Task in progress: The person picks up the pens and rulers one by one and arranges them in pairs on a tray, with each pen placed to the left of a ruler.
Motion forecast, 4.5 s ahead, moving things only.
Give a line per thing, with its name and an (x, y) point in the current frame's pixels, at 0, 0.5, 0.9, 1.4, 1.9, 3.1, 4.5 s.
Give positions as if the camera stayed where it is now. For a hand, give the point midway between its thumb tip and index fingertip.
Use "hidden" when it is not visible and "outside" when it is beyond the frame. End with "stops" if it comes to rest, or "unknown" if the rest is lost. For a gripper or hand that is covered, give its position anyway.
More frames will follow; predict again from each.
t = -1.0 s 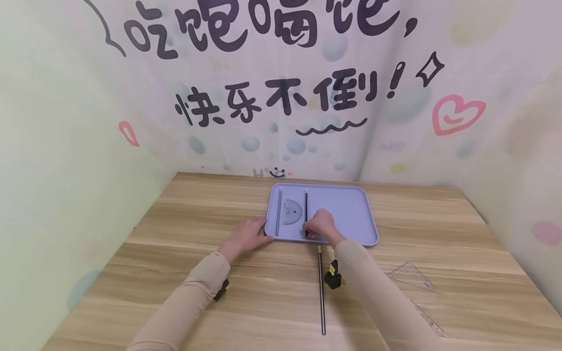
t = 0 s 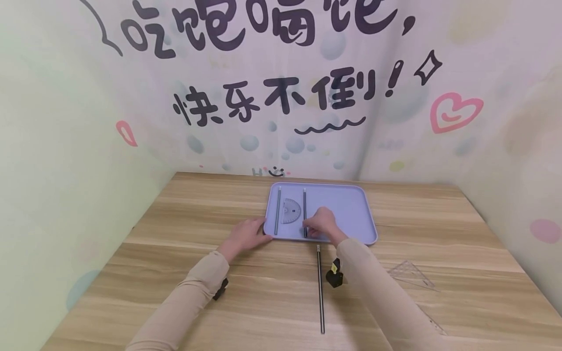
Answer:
right hand: (306, 227) (307, 227) (309, 227) (315, 230) (317, 233) (317, 230) (340, 251)

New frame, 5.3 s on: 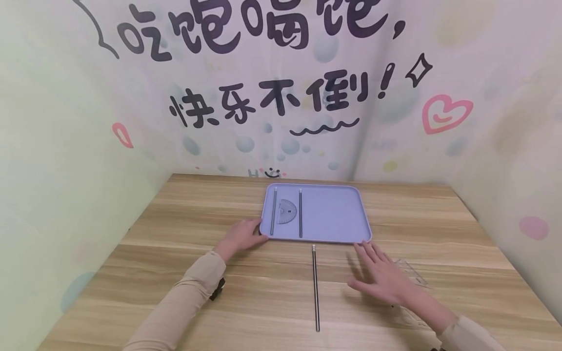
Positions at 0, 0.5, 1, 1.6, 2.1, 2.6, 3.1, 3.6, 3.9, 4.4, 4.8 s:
right hand: (351, 261) (364, 271) (371, 283) (379, 283) (380, 281) (382, 279) (381, 278) (380, 275) (380, 277) (379, 275) (375, 274)

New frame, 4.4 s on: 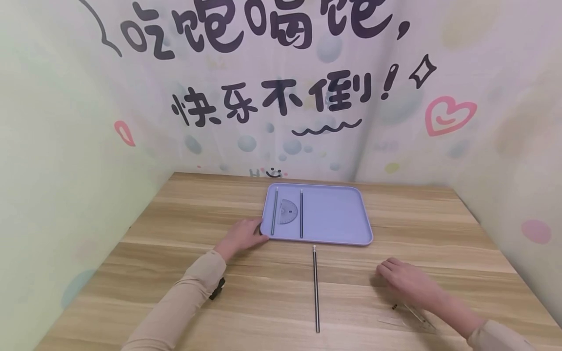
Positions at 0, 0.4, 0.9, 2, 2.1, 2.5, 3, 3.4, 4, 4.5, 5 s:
clear triangular ruler: hidden hidden (404, 273) (354, 249) (353, 249) (346, 246) (338, 236) (333, 231) (326, 224) (320, 220) (317, 217)
right hand: (381, 277) (376, 276) (379, 266) (339, 230) (338, 231) (334, 236) (330, 224) (330, 219) (325, 213) (322, 211) (320, 208)

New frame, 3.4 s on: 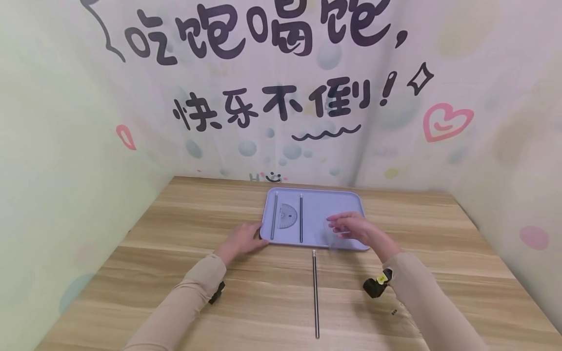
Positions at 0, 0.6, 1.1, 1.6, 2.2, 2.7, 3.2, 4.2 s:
clear triangular ruler: (333, 235) (325, 228) (320, 223) (317, 221) stops
right hand: (329, 223) (325, 217) (322, 214) (320, 212) stops

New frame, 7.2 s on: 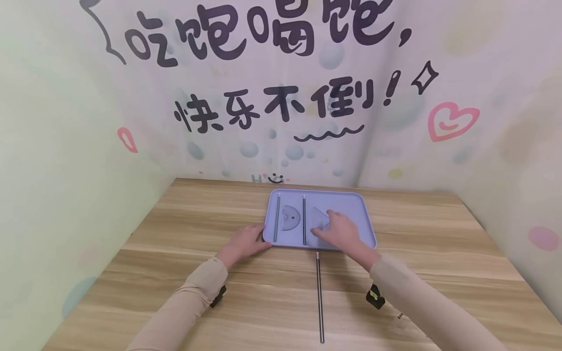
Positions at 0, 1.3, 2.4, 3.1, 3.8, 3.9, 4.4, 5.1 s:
black pencil: (320, 296) (320, 296) (320, 296) (322, 297) (323, 298) (323, 298) (325, 296) (336, 252)
right hand: (319, 220) (319, 260) (319, 302) (320, 307) (324, 309) (325, 310) (327, 310) (337, 265)

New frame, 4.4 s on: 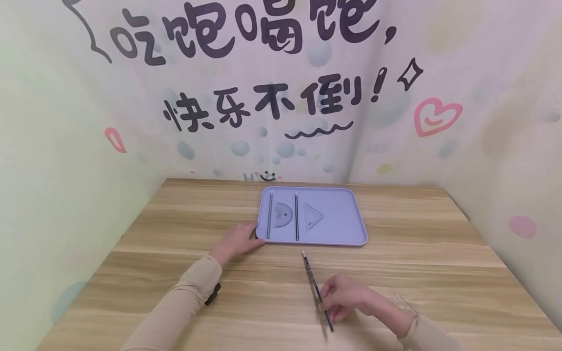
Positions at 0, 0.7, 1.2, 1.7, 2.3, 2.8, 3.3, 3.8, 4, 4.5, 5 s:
black pencil: (318, 291) (328, 247) (328, 227) (330, 222) (332, 219) stops
right hand: (320, 303) (329, 259) (328, 240) (329, 235) (330, 230) stops

